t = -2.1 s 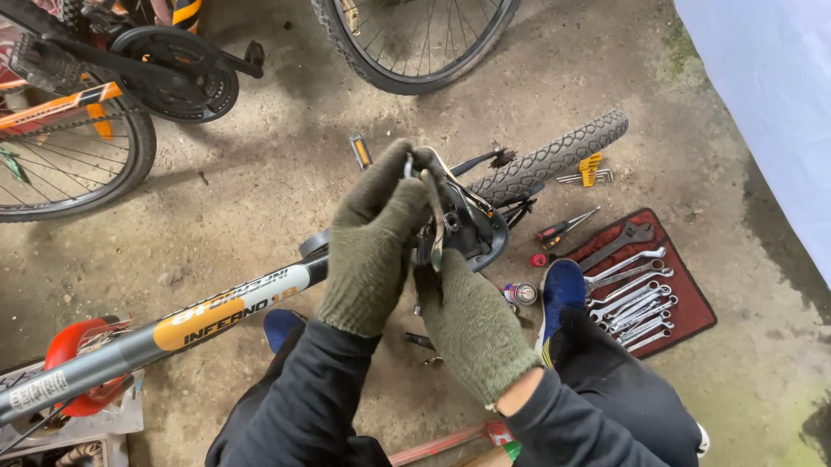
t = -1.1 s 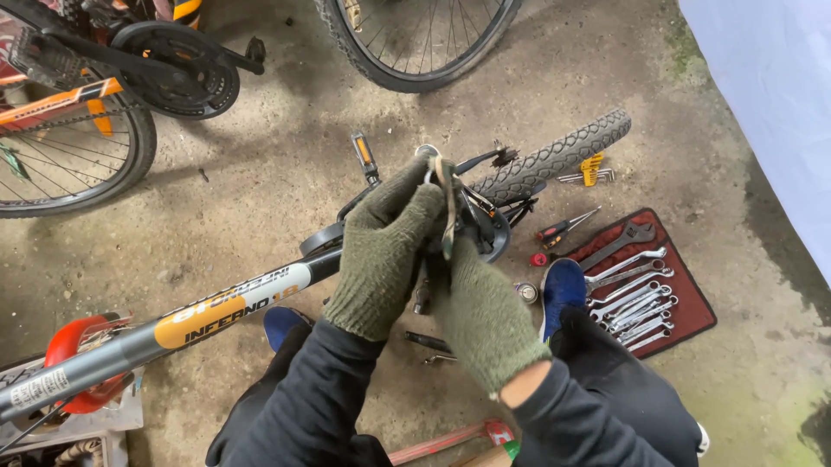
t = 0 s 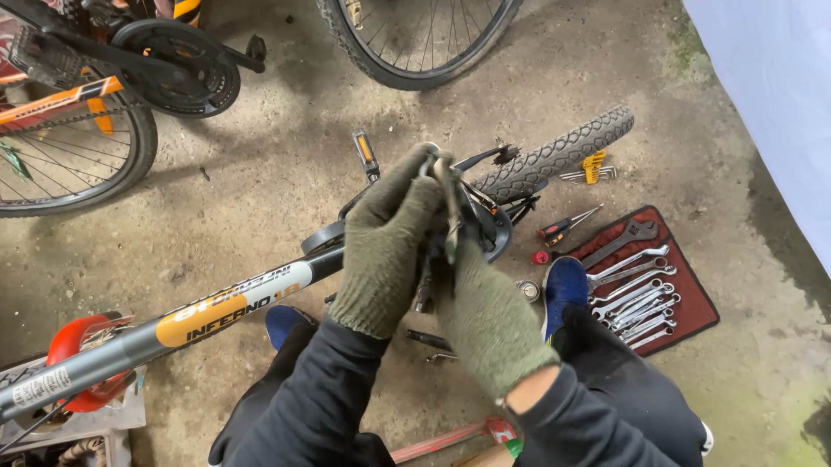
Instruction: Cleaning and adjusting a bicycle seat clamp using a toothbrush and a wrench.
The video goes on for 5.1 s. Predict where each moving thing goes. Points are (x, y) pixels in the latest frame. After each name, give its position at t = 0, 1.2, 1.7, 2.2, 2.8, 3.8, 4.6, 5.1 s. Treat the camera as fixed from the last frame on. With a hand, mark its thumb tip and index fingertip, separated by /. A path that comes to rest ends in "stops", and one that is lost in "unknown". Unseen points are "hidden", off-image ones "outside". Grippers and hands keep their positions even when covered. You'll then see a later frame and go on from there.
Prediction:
worn white and green toothbrush: (454, 210) (455, 204) (451, 206) (436, 225) (489, 171) (491, 183) (449, 217) (461, 206)
black metal seat clamp: (427, 169) (428, 170) (424, 157) (404, 158) (432, 174) (424, 166) (411, 155) (432, 171)
left hand: (430, 193)/(426, 149) (420, 175)/(415, 142) (415, 177)/(424, 145) (391, 173)/(395, 144) (424, 176)/(416, 148) (422, 171)/(407, 145) (405, 164)/(401, 152) (435, 181)/(425, 170)
right hand: (442, 281)/(460, 261) (438, 277)/(453, 265) (449, 286)/(461, 266) (456, 290)/(460, 268) (472, 220)/(483, 230) (465, 240)/(475, 234) (431, 277)/(434, 255) (438, 269)/(440, 248)

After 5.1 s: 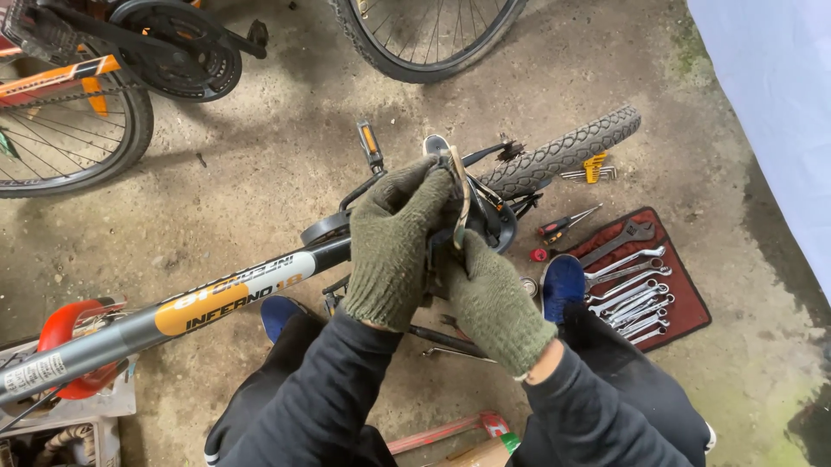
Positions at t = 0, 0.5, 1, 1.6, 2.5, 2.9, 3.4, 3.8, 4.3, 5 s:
worn white and green toothbrush: (466, 200) (461, 211) (469, 200) (455, 215) (451, 219) (447, 233) (449, 224) (405, 307) (400, 292) (398, 293)
black metal seat clamp: (440, 163) (435, 153) (447, 161) (424, 152) (422, 150) (417, 154) (382, 146) (316, 103) (401, 150) (426, 207)
left hand: (444, 173)/(432, 162) (429, 163)/(424, 146) (439, 175)/(434, 155) (415, 175)/(415, 143) (413, 168)/(417, 142) (408, 171)/(412, 143) (368, 153)/(373, 124) (319, 116)/(315, 84) (366, 132)/(400, 103) (403, 147)/(429, 141)
right hand: (442, 263)/(444, 242) (440, 279)/(428, 277) (442, 265)/(445, 256) (434, 290)/(418, 270) (432, 299)/(411, 267) (427, 314)/(425, 314) (426, 284)/(429, 284) (432, 346)/(409, 318) (419, 307)/(422, 305) (414, 310)/(423, 303)

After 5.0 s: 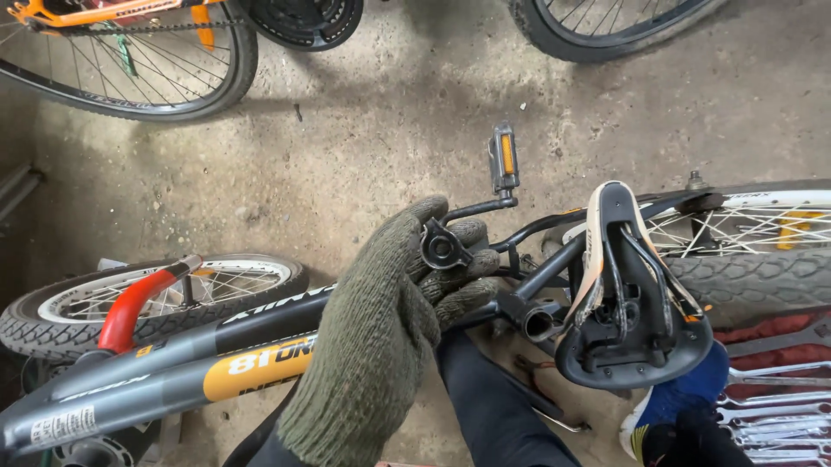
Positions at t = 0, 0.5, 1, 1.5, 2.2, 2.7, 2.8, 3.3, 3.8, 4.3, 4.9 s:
worn white and green toothbrush: (416, 312) (414, 313) (460, 328) (617, 205) (609, 209) (612, 206) (615, 207) (507, 238) (527, 228) (603, 221) (585, 236)
black metal seat clamp: (443, 246) (417, 197) (491, 238) (566, 279) (567, 280) (558, 265) (539, 248) (483, 209) (489, 215) (515, 230) (526, 240)
left hand: (418, 192)/(443, 178) (415, 174)/(422, 209) (387, 180)/(393, 194) (566, 283)/(590, 232) (575, 307)/(592, 261) (574, 297)/(587, 250) (549, 263)/(564, 217) (483, 209)/(499, 230) (470, 221)/(484, 226) (512, 233)/(519, 201) (511, 236)/(522, 232)
right hand: (433, 329)/(442, 321) (434, 351)/(447, 337) (478, 377)/(486, 364) (558, 265)/(556, 264) (565, 271)/(571, 280) (555, 257)/(551, 260) (549, 256)/(542, 255) (510, 303)/(511, 269) (509, 278)/(509, 262) (548, 273)/(573, 251) (538, 265)/(565, 253)

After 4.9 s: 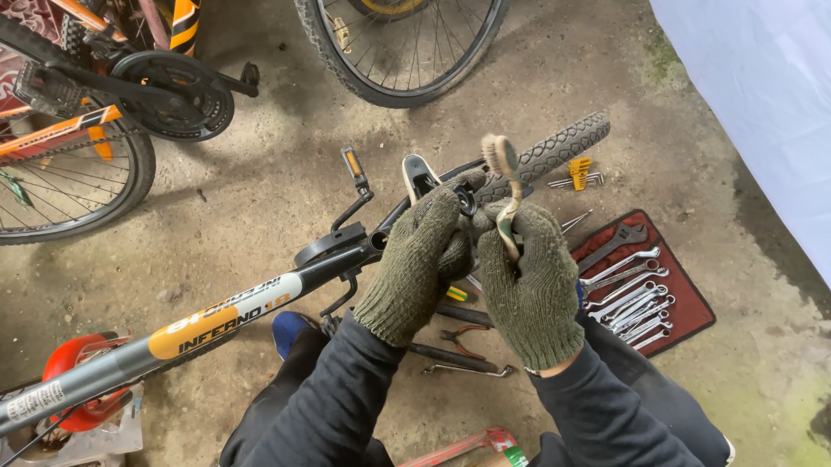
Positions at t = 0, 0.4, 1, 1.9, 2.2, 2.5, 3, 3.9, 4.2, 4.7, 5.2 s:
worn white and green toothbrush: (515, 195) (541, 179) (470, 210) (446, 231) (450, 227) (445, 226) (454, 219) (464, 212) (461, 206) (454, 216) (462, 206)
black metal seat clamp: (464, 200) (445, 191) (438, 187) (426, 188) (429, 184) (422, 177) (432, 181) (411, 162) (423, 164) (415, 166) (434, 177)
left hand: (449, 195)/(461, 194) (430, 187)/(455, 161) (448, 222)/(452, 180) (424, 197)/(444, 171) (431, 204)/(440, 168) (433, 197)/(428, 154) (437, 200)/(442, 161) (416, 169)/(401, 143) (430, 171)/(419, 145) (410, 179)/(401, 154) (448, 188)/(432, 163)
right hand: (477, 223)/(500, 212) (490, 214)/(511, 211) (454, 255)/(459, 241) (425, 313)/(417, 286) (431, 292)/(421, 276) (412, 328)/(420, 297) (438, 285)/(422, 264) (455, 255)/(461, 236) (453, 249)/(460, 233) (442, 270)/(446, 248) (454, 273)/(446, 248)

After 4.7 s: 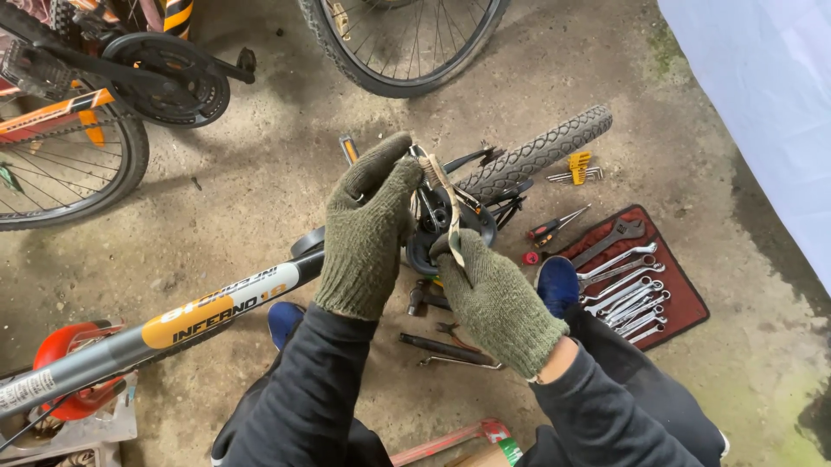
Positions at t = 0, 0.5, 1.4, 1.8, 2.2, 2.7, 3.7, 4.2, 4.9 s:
black metal seat clamp: (415, 153) (435, 166) (420, 158) (423, 159) (428, 161) (440, 165) (425, 164) (423, 157) (416, 150)
left hand: (411, 167)/(401, 141) (450, 176)/(434, 151) (422, 166)/(409, 142) (426, 164)/(414, 143) (438, 173)/(426, 147) (452, 173)/(438, 149) (442, 174)/(429, 159) (423, 169)/(411, 149) (416, 155)/(403, 132)
right hand: (441, 261)/(446, 239) (454, 264)/(445, 239) (444, 274)/(445, 258) (454, 290)/(442, 267) (444, 272)/(451, 251) (441, 261)/(448, 241) (439, 257)/(450, 242) (451, 269)/(452, 249) (447, 273)/(448, 259)

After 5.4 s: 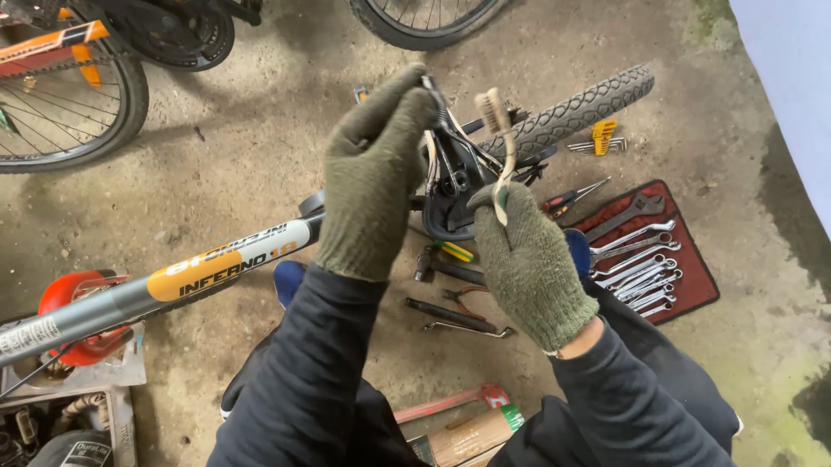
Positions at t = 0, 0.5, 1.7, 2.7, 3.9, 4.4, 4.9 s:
worn white and green toothbrush: (510, 156) (491, 168) (490, 174) (489, 168) (480, 175) (473, 183) (480, 171)
black metal seat clamp: (432, 93) (463, 120) (470, 123) (475, 131) (466, 119) stops
left hand: (418, 110)/(419, 76) (459, 142)/(458, 107) (462, 121)/(451, 105) (484, 142)/(479, 122) (473, 124)/(484, 92) (446, 119)/(462, 93) (459, 126)/(475, 121)
right hand: (484, 220)/(481, 204) (467, 239)/(461, 218) (462, 263)/(445, 224) (469, 247)/(464, 216) (447, 248)/(454, 204) (458, 261)/(443, 219) (451, 233)/(462, 209)

